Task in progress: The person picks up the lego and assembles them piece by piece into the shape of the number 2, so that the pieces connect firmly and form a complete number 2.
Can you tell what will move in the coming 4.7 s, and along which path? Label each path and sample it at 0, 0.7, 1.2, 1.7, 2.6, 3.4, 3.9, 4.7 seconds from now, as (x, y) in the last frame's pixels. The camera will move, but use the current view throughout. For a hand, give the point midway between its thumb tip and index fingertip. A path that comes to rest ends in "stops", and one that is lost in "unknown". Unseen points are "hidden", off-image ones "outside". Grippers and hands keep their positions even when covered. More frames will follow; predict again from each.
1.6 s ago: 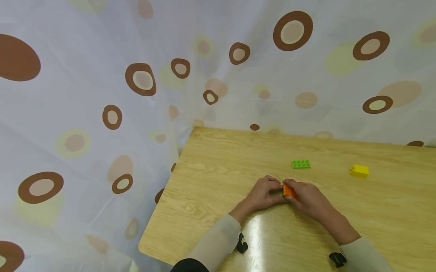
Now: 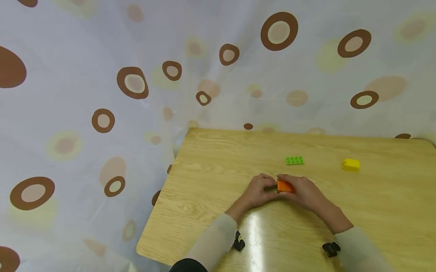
yellow lego brick: (351, 165) (343, 164) (326, 171) (294, 181) (293, 183) (293, 184) (292, 183) hidden
lime green flat lego plate: (294, 160) (294, 160) (294, 160) (294, 160) (294, 160) (294, 160) (293, 162) (288, 180)
right hand: (282, 182) (340, 164) (324, 168) (294, 181) (292, 184) (305, 159) (296, 159) (292, 179)

